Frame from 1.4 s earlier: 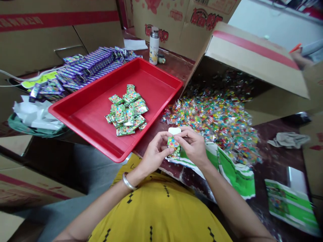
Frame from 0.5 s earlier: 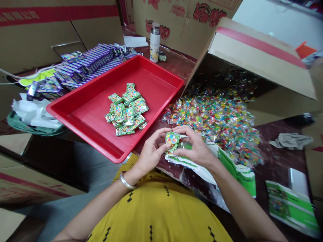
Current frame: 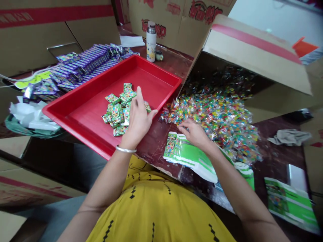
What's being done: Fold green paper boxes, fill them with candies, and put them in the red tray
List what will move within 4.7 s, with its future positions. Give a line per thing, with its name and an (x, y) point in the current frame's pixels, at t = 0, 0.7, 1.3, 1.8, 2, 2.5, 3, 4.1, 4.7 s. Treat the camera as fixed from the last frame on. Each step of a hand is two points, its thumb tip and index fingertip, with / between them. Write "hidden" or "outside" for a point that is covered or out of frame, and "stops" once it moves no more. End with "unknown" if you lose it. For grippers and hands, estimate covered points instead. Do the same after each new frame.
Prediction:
small green printed candy box: hidden (171, 146) (173, 141) (179, 148) (175, 146) (177, 139) (176, 146) (170, 147) (169, 137)
clear packet of colorful candies: hidden hidden hidden hidden hidden hidden hidden (168, 120) (177, 128)
left hand: (157, 112)/(146, 89) (168, 157)/(169, 137) (178, 151)/(178, 136) (183, 163)/(186, 146) (181, 156)/(183, 149) (178, 144)/(168, 127) (178, 147)/(172, 135) (168, 144)/(163, 135) (170, 143)/(167, 139)
right hand: (180, 127)/(178, 128) (173, 139)/(171, 134) (177, 147)/(174, 134) (181, 161)/(178, 154) (182, 151)/(181, 148) (183, 137)/(186, 128) (182, 137)/(185, 135) (171, 123)/(168, 119) (182, 125)/(184, 127)

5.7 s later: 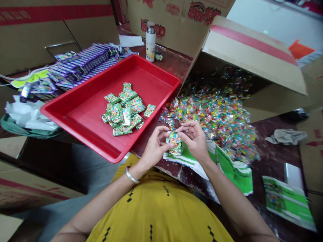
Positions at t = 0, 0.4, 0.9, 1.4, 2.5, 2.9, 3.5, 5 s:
small green printed candy box: (174, 141) (176, 143) (165, 123) (159, 93) stops
small green printed candy box: hidden hidden (170, 145) (170, 144) (177, 141) (174, 140) (175, 144) (174, 149)
left hand: (176, 144)/(169, 131) (175, 146)/(172, 129) (166, 122)/(159, 114) (172, 161)/(168, 136) (178, 151)/(184, 141) (176, 142)/(176, 139) (177, 145)/(175, 134) (174, 146)/(171, 140)
right hand: (179, 133)/(184, 129) (176, 131)/(181, 134) (192, 125)/(189, 117) (172, 132)/(172, 134) (178, 151)/(177, 143) (179, 138)/(182, 138) (179, 135)/(179, 137) (180, 133)/(178, 133)

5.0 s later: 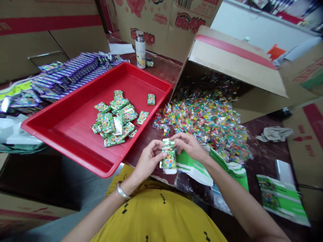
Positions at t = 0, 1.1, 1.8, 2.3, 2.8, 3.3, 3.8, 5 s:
small green printed candy box: (169, 157) (164, 146) (168, 150) (169, 152) (151, 129) (124, 114) stops
left hand: (168, 154)/(164, 148) (165, 150)/(164, 143) (169, 153)/(162, 141) (169, 155)/(168, 140) (151, 131)/(149, 119) (167, 169)/(165, 145) (165, 166)/(166, 146) (171, 171)/(177, 154)
right hand: (174, 141)/(171, 141) (166, 137)/(166, 141) (170, 143)/(174, 142) (171, 141)/(173, 146) (169, 150)/(174, 124) (165, 143)/(166, 143) (170, 143)/(168, 141) (175, 161)/(175, 156)

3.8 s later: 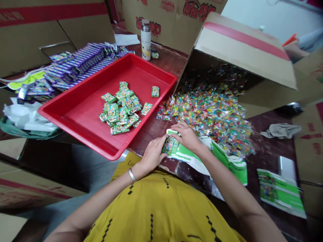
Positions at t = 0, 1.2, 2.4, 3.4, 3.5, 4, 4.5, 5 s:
small green printed candy box: (171, 143) (174, 143) (173, 138) (171, 141) (170, 139) (168, 131) (173, 136) (173, 137)
clear packet of colorful candies: hidden hidden hidden hidden hidden (200, 113) (176, 126) hidden
left hand: (166, 155)/(168, 136) (173, 156)/(179, 142) (173, 140)/(171, 131) (171, 139)/(172, 132) (170, 137)/(168, 131) (169, 137)/(168, 129) (174, 141)/(174, 133) (176, 142)/(172, 129)
right hand: (172, 133)/(171, 131) (176, 148)/(177, 144) (177, 131)/(180, 132) (176, 135)/(174, 135) (181, 125)/(180, 123) (199, 106)/(199, 107) (176, 125)/(176, 128) (176, 130)/(176, 132)

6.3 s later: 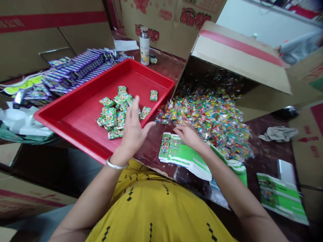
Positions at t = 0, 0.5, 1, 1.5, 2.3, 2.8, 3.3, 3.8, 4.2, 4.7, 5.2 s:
small green printed candy box: (152, 123) (137, 110) stops
small green printed candy box: (165, 146) (168, 145) (168, 140) (170, 140) (170, 148) (170, 147) (170, 148) (165, 133) (170, 137) (173, 140) (176, 139)
clear packet of colorful candies: hidden hidden hidden hidden hidden hidden hidden (188, 123) (184, 130) hidden hidden
left hand: (156, 125)/(144, 100) (166, 158)/(164, 135) (173, 149)/(175, 135) (172, 145)/(174, 142) (170, 146)/(171, 138) (168, 147)/(167, 136) (170, 147)/(172, 137) (161, 135)/(155, 127) (166, 142)/(168, 135) (173, 145)/(174, 137) (178, 144)/(175, 131)
right hand: (176, 129)/(175, 133) (172, 134)/(171, 136) (170, 144)/(168, 133) (176, 141)/(176, 135) (174, 138)/(173, 141) (172, 136)/(175, 137) (175, 141)/(175, 144) (192, 121)/(193, 120) (190, 125)/(188, 127) (177, 130)/(173, 127) (179, 134)/(175, 132)

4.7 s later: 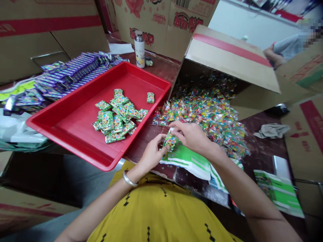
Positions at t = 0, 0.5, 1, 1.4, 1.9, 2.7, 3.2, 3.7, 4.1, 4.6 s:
small green printed candy box: (170, 142) (174, 141) (171, 143) (170, 144) (167, 144) (143, 114) stops
small green printed candy box: hidden hidden hidden hidden hidden (165, 147) (167, 141) (168, 140) (171, 143) (170, 149)
left hand: (171, 147)/(171, 139) (175, 146)/(172, 133) (172, 145)/(166, 135) (170, 146)/(166, 131) (167, 143)/(168, 134) (163, 159)/(159, 136) (172, 149)/(174, 137) (170, 143)/(170, 139) (169, 145)/(168, 132) (169, 147)/(165, 136)
right hand: (174, 132)/(170, 129) (176, 135)/(172, 134) (174, 134)/(173, 129) (170, 135)/(172, 134) (174, 135)/(169, 134) (167, 136)/(165, 136) (172, 143)/(168, 136) (172, 141)/(174, 141) (174, 138)/(174, 130) (173, 137)/(177, 137)

